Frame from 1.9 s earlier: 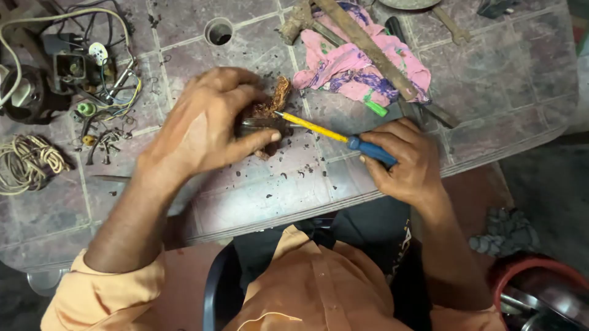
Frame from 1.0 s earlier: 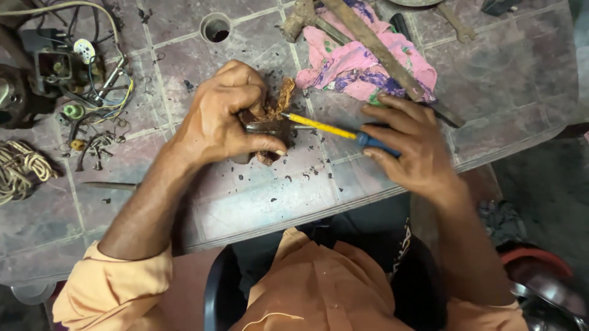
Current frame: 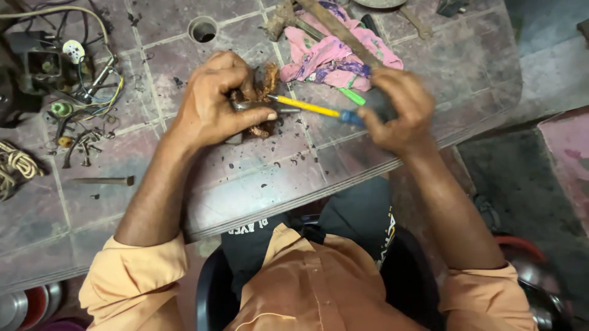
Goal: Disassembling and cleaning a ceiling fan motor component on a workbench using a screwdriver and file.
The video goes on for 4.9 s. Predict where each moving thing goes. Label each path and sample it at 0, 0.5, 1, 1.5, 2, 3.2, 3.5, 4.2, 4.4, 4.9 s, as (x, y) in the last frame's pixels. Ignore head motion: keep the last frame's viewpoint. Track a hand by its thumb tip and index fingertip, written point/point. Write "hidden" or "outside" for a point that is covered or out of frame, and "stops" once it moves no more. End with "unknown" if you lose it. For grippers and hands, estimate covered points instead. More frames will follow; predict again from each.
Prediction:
motor with copper windings: (252, 104) (243, 115) (251, 122) (253, 124) (251, 114) (245, 108) (244, 107) (241, 107) (242, 105) (233, 95)
yellow screwdriver with blue handle: (318, 109) (304, 136) stops
long rusty saw blade: (342, 33) (345, 37) (340, 39) (341, 35) (429, 35) (256, 69) (245, 76) (231, 62) (228, 63) (263, 112)
left hand: (271, 119)/(245, 98) (274, 158)/(243, 82) (283, 146)/(253, 100) (283, 140)/(256, 115) (289, 135)/(243, 92) (260, 126)/(216, 76) (261, 126)/(214, 78) (265, 128)/(219, 78) (263, 123)/(216, 78) (251, 110)/(207, 70)
right hand: (359, 105)/(374, 80) (397, 85)/(394, 70) (391, 72)/(393, 57) (376, 75)/(379, 60) (432, 73)/(434, 58) (312, 138)/(308, 130) (313, 146)/(302, 109) (287, 136)/(267, 90) (289, 136)/(267, 92) (329, 191)/(310, 153)

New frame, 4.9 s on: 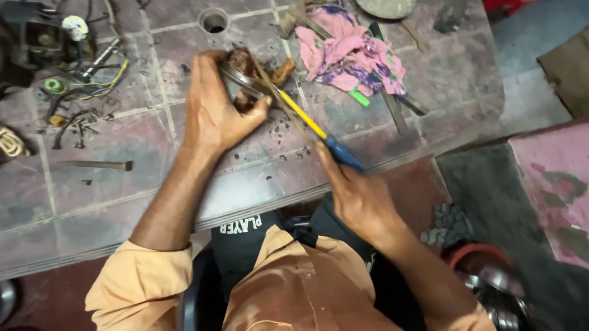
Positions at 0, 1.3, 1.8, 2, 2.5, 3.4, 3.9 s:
motor with copper windings: (246, 81) (263, 90) (260, 86) (262, 84) (255, 82) (286, 91) (203, 82)
long rusty saw blade: (281, 99) (291, 94) (308, 118) (303, 104) (236, 32) (287, 53) (206, 63)
left hand: (262, 98)/(222, 53) (282, 111)/(237, 64) (279, 106)/(234, 57) (280, 104)/(235, 57) (275, 106)/(232, 60) (299, 115)/(263, 71) (231, 94)/(178, 75)
right hand: (335, 183)/(322, 144) (339, 169)/(323, 130) (368, 199)/(354, 162) (363, 191)/(343, 151) (298, 109)/(278, 58) (336, 140)/(318, 92) (253, 116)/(225, 69)

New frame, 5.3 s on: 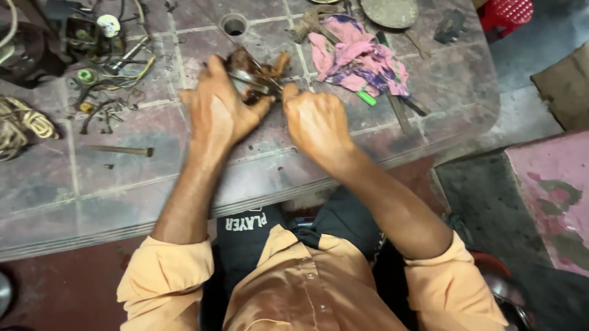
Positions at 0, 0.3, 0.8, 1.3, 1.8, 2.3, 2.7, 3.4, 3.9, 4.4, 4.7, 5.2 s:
motor with copper windings: (249, 77) (234, 74) (237, 86) (236, 84) (243, 84) (248, 88) (247, 88) (247, 88) (256, 104) (249, 110) (267, 128) (274, 127)
yellow screwdriver with blue handle: (338, 120) (338, 120) (338, 120) (338, 120) (292, 101) (294, 77) (306, 88) (292, 129) (287, 137) (281, 139) (249, 212) (356, 126)
long rusty saw blade: (243, 53) (285, 99) (361, 56) (323, 27) stops
left hand: (268, 99)/(221, 68) (256, 97)/(209, 64) (259, 106)/(219, 64) (257, 108)/(216, 59) (263, 103)/(223, 64) (265, 108)/(225, 75) (264, 108)/(223, 73) (267, 106)/(227, 66) (267, 131)/(245, 78) (253, 146)/(250, 84) (260, 160)/(276, 102) (272, 157)/(273, 97)
right hand: (294, 104)/(299, 106) (327, 142)/(336, 141) (381, 104)/(383, 98) (327, 147)/(338, 107) (315, 125)/(308, 108) (327, 91)/(313, 83) (336, 117)/(325, 94) (308, 168)/(311, 145) (309, 180)/(307, 153) (314, 175)/(309, 149) (298, 216)/(278, 201) (348, 180)/(355, 158)

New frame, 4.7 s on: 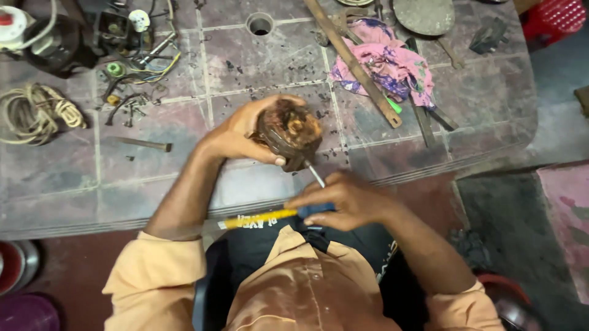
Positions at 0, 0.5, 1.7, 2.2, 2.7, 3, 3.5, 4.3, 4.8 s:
motor with copper windings: (289, 131) (297, 130) (298, 59) (293, 62) (294, 61) (296, 53) (326, 57) (310, 70) (307, 70)
yellow screwdriver with blue handle: (262, 217) (386, 135) (405, 78) outside outside outside (379, 9) (363, 22) (348, 17)
left hand: (279, 165)/(301, 103) (291, 162)/(299, 97) (282, 79)/(270, 84) (287, 108)/(274, 107) (280, 145)/(268, 106) (293, 112)/(241, 49) (319, 90)/(304, 26) (329, 128)/(313, 81) (308, 95)/(287, 36)
right hand: (313, 226)/(294, 207) (371, 192)/(380, 169) (365, 137)/(381, 123) (282, 36)/outside (286, 40)/(307, 21) (291, 30)/(311, 14) (356, 42)/(358, 38) (339, 66)/(351, 45) (325, 67)/(337, 40)

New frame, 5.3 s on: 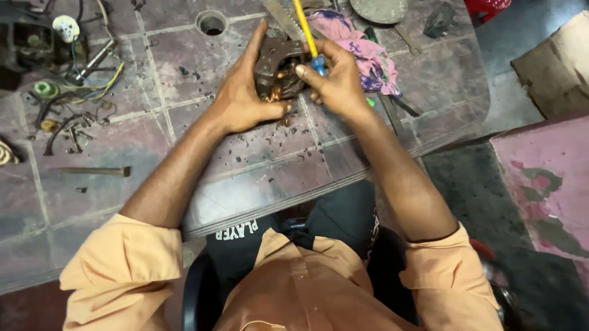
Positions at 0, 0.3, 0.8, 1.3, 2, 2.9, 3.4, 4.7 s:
motor with copper windings: (280, 71) (275, 71) (278, 69) (280, 67) (279, 69) (280, 82) (275, 77) (265, 71)
yellow screwdriver with blue handle: (305, 26) (343, 109) (336, 149) (341, 138) (340, 140) (344, 147) (330, 142) (315, 136)
left hand: (282, 109)/(259, 19) (282, 104)/(252, 28) (287, 101)/(253, 26) (291, 103)/(257, 27) (259, 118)/(275, 30) (296, 114)/(269, 40) (295, 98)/(260, 43) (264, 51)/(249, 21)
right hand: (300, 70)/(306, 53) (359, 153)/(361, 121) (364, 191)/(361, 173) (373, 183)/(367, 160) (371, 179)/(369, 159) (374, 188)/(372, 168) (354, 186)/(359, 167) (312, 203)/(328, 188)

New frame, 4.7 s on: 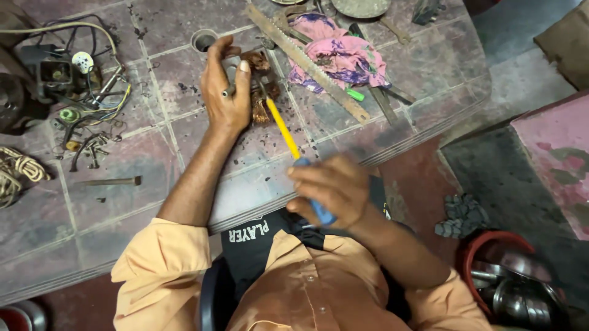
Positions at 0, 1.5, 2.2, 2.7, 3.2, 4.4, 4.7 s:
motor with copper windings: (248, 81) (250, 75) (261, 80) (275, 96) (269, 85) (261, 91) (264, 90)
yellow screwdriver with blue handle: (285, 133) (277, 114) (294, 18) (368, 35) (358, 111) (337, 125) (338, 116)
left hand: (243, 63)/(230, 39) (242, 59)/(237, 49) (252, 70)/(246, 55) (269, 93)/(267, 70) (286, 101)/(267, 45) (250, 81)/(236, 38) (256, 84)/(245, 41)
right hand: (288, 197)/(302, 181) (295, 204)/(297, 178) outside outside (498, 136)/(444, 139) (457, 177)/(412, 172) (464, 149)/(424, 147)

